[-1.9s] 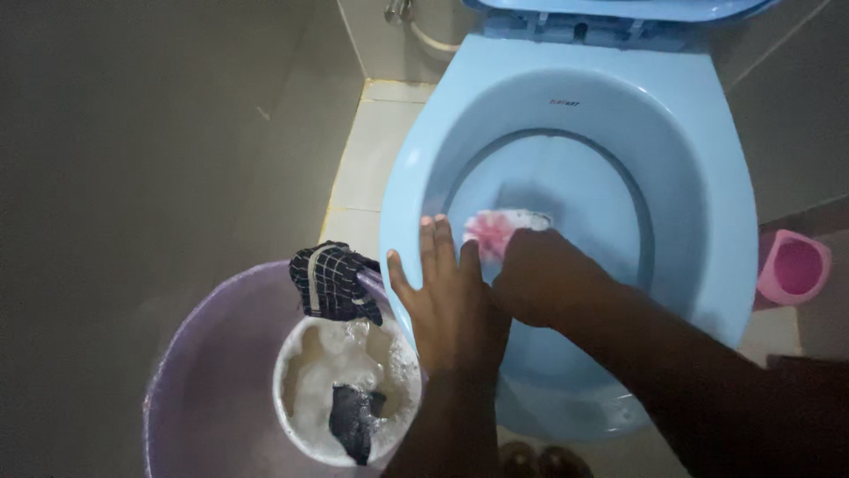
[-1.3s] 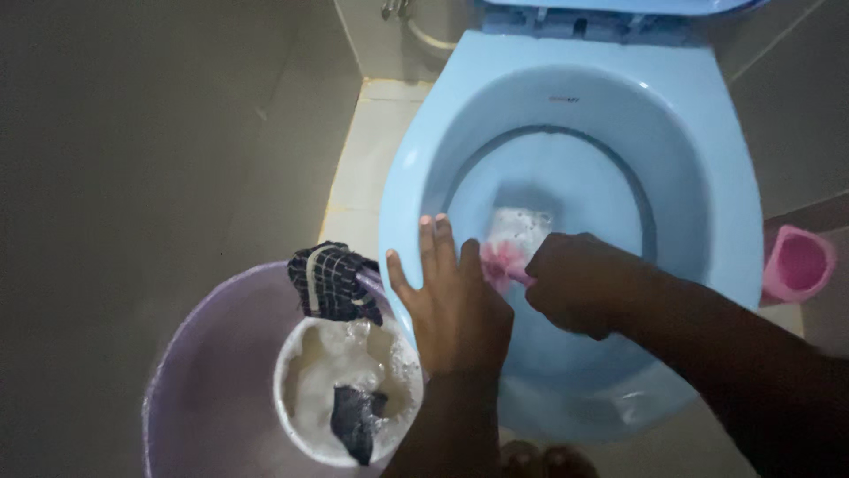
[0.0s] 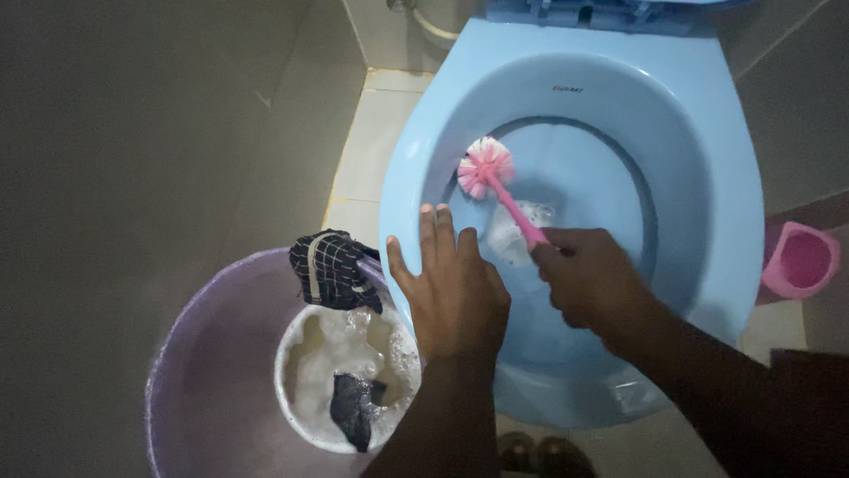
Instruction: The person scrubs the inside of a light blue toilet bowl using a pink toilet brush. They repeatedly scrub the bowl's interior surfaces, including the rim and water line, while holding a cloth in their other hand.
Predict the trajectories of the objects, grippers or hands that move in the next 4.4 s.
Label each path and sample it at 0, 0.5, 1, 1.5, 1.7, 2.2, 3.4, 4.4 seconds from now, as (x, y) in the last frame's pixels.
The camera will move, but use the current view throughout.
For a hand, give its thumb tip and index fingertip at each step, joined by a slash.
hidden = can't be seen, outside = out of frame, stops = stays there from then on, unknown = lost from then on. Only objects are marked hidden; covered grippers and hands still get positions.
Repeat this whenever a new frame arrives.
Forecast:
pink toilet brush: (499, 189) (534, 184) (506, 232) (510, 271) (517, 262) (512, 269) (510, 247) (483, 229)
right hand: (533, 250)/(530, 259) (548, 272)/(547, 268) (542, 299)/(548, 297) (556, 317)/(580, 325) (553, 295)/(575, 300) (555, 304)/(571, 307) (540, 285)/(550, 290) (504, 290)/(518, 277)

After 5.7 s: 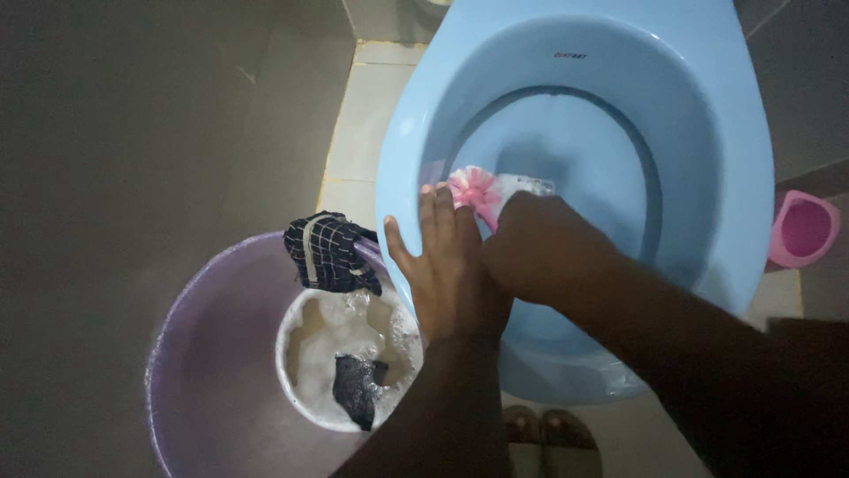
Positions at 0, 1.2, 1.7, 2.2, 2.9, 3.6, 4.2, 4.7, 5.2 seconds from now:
pink toilet brush: (480, 202) (481, 205) (489, 207) (490, 203) (515, 256) (519, 253) (574, 281) (590, 268) (589, 261)
right hand: (509, 249)/(520, 249) (511, 269)/(525, 269) (544, 263)/(550, 259) (580, 263)/(566, 253) (552, 261)/(580, 286) (604, 298)/(611, 295) (616, 298)/(641, 312) (639, 297)/(662, 303) (668, 285)/(679, 284)

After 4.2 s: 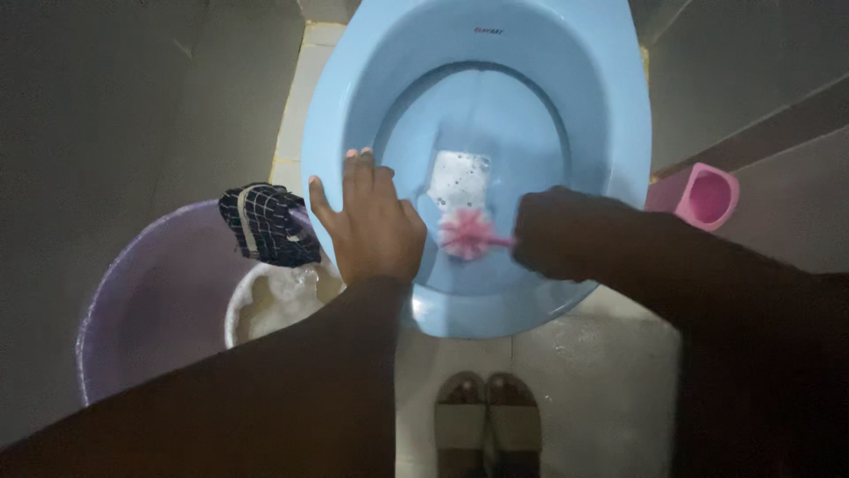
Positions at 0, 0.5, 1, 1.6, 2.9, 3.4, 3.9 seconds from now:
pink toilet brush: (483, 238) (502, 228) (504, 223) (530, 179) (431, 210) (433, 195) (426, 199)
right hand: (517, 249)/(539, 262) (542, 251)/(563, 256) (567, 240)/(579, 240) (563, 228)/(550, 227) (470, 255)/(470, 249) (466, 237)/(472, 241) (479, 241)/(480, 240)

